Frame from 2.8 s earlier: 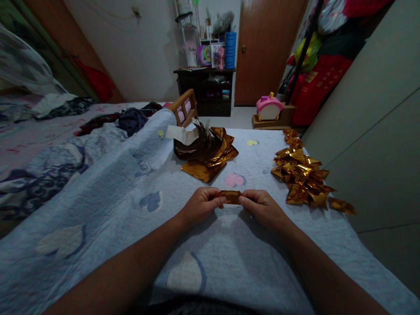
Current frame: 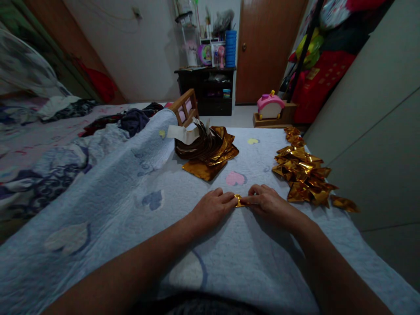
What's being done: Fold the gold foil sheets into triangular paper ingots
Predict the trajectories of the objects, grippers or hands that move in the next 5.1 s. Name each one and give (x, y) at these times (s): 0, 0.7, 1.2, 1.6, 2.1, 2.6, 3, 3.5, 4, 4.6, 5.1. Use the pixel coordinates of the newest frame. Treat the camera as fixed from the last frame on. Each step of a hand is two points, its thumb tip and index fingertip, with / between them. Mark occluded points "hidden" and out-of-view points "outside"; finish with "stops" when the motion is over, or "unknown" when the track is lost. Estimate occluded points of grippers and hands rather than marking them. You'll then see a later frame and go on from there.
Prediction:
left hand: (231, 209)/(238, 202) (233, 206)/(239, 203) (229, 206)/(237, 201) (223, 205)/(228, 197) (216, 205)/(221, 195) (217, 204)/(222, 195) (227, 206)/(228, 200) (226, 199)/(229, 199) (225, 198)/(229, 200) (224, 192)/(223, 193) (224, 203)/(224, 194)
right hand: (249, 203)/(239, 205) (246, 202)/(244, 206) (230, 201)/(234, 200) (231, 201)/(231, 194) (245, 201)/(243, 186) (250, 200)/(247, 193) (255, 200)/(248, 197) (244, 199)/(244, 201) (250, 202)/(244, 201) (240, 209)/(237, 203) (245, 211)/(237, 197)

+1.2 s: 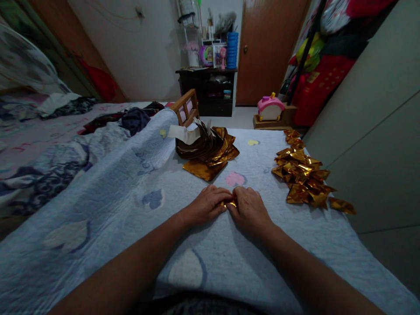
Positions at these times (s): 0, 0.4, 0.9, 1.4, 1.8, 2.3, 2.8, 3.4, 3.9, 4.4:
left hand: (228, 207)/(236, 201) (223, 205)/(227, 197) (215, 206)/(221, 196) (217, 205)/(222, 196) (226, 206)/(228, 200) (225, 200)/(229, 199) (225, 198)/(229, 200) (223, 192)/(223, 194) (223, 203)/(224, 195) (223, 203)/(221, 195)
right hand: (229, 202)/(233, 201) (230, 201)/(231, 194) (245, 201)/(243, 187) (250, 201)/(246, 194) (254, 201)/(247, 198) (244, 200)/(243, 202) (249, 203)/(244, 201) (239, 210)/(237, 203) (245, 211)/(237, 197) (245, 210)/(237, 197)

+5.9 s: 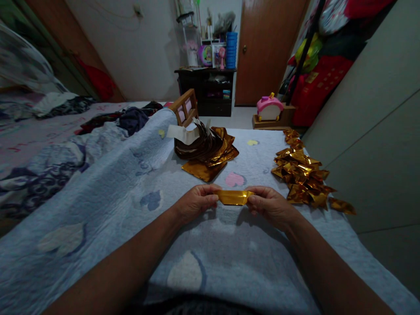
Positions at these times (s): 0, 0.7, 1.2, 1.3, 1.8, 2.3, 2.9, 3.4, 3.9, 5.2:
left hand: (220, 199)/(223, 194) (220, 197)/(223, 193) (221, 196)/(222, 194) (221, 196)/(222, 194) (221, 197)/(220, 196) (223, 199)/(222, 197) (219, 196)/(223, 195) (221, 199)/(221, 197) (223, 204)/(221, 203) (220, 196)/(216, 195)
right hand: (247, 198)/(242, 196) (246, 197)/(244, 198) (245, 198)/(245, 199) (245, 199)/(245, 199) (244, 200)/(247, 203) (244, 201)/(247, 203) (248, 202)/(249, 202) (246, 202)/(248, 201) (247, 204)/(249, 202) (248, 203)/(248, 197)

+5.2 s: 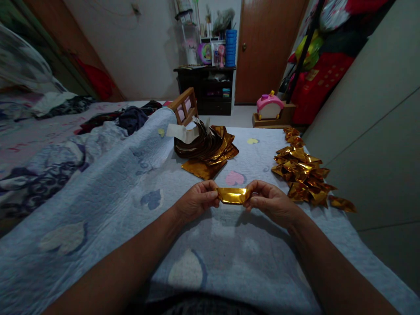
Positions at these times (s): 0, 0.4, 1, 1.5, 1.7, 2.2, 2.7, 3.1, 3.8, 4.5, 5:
gold foil paper ingot: (232, 196) (234, 196) (235, 200) (236, 194) (237, 193) (233, 194) (232, 194) (233, 194) (235, 192) (245, 184) (302, 152)
left hand: (220, 195)/(216, 193) (220, 195)/(217, 192) (221, 196)/(217, 193) (224, 201)/(222, 199) (223, 201)/(229, 205) (225, 198)/(224, 194) (222, 191)/(222, 194) (221, 192)/(222, 195) (223, 186)/(223, 192) (223, 190)/(223, 189) (222, 193)/(223, 191)
right hand: (249, 201)/(249, 195) (248, 203)/(248, 198) (248, 201)/(251, 200) (248, 195)/(247, 186) (246, 188)/(245, 189) (245, 190)/(247, 194) (244, 193)/(244, 196) (245, 193)/(244, 196) (248, 189)/(248, 193) (263, 180)/(262, 182) (311, 169)/(309, 166)

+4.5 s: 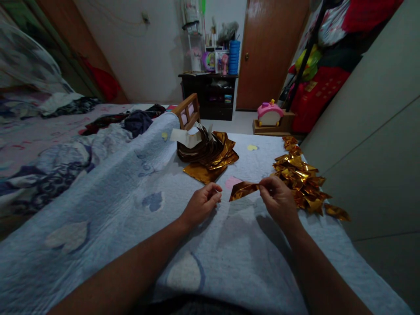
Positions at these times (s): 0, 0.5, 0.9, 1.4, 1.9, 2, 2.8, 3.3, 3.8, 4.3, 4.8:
gold foil paper ingot: (243, 190) (299, 161) (303, 169) hidden hidden hidden hidden hidden hidden hidden hidden
gold foil sheet with white back: (204, 173) (204, 173) (204, 173) (204, 173) (204, 173) (205, 174) (209, 179) (226, 185) (227, 188) (222, 201) (224, 210)
left hand: (222, 195)/(222, 193) (221, 198)/(222, 196) (221, 200)/(223, 198) (222, 200)/(222, 201) (211, 187)/(211, 182) (211, 187)/(210, 178) (215, 194)/(219, 195) (232, 212)/(240, 211) (218, 188)/(224, 181) (216, 193)/(219, 175) (215, 196)/(210, 173)
right hand: (261, 187)/(260, 188) (307, 177)/(305, 174) (317, 179)/(314, 175) (310, 176)/(307, 175) (253, 192)/(248, 192) (253, 193)/(247, 193) (244, 197)/(241, 199) (238, 198)/(236, 197) (248, 198)/(246, 198) (241, 212)/(227, 188) (245, 219)/(222, 207)

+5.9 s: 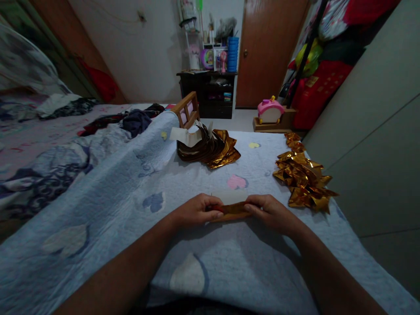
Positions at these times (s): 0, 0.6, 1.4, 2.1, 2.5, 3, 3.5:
left hand: (224, 218)/(222, 220) (219, 206)/(218, 207) (219, 207)/(219, 207) (218, 208)/(223, 203) (220, 208)/(222, 203) (227, 199)/(221, 201) (225, 196)/(219, 199)
right hand: (245, 206)/(245, 215) (247, 212)/(245, 215) (244, 207)/(239, 201) (241, 209)/(237, 201) (242, 209)/(239, 205) (242, 199)/(248, 206) (241, 200)/(247, 203)

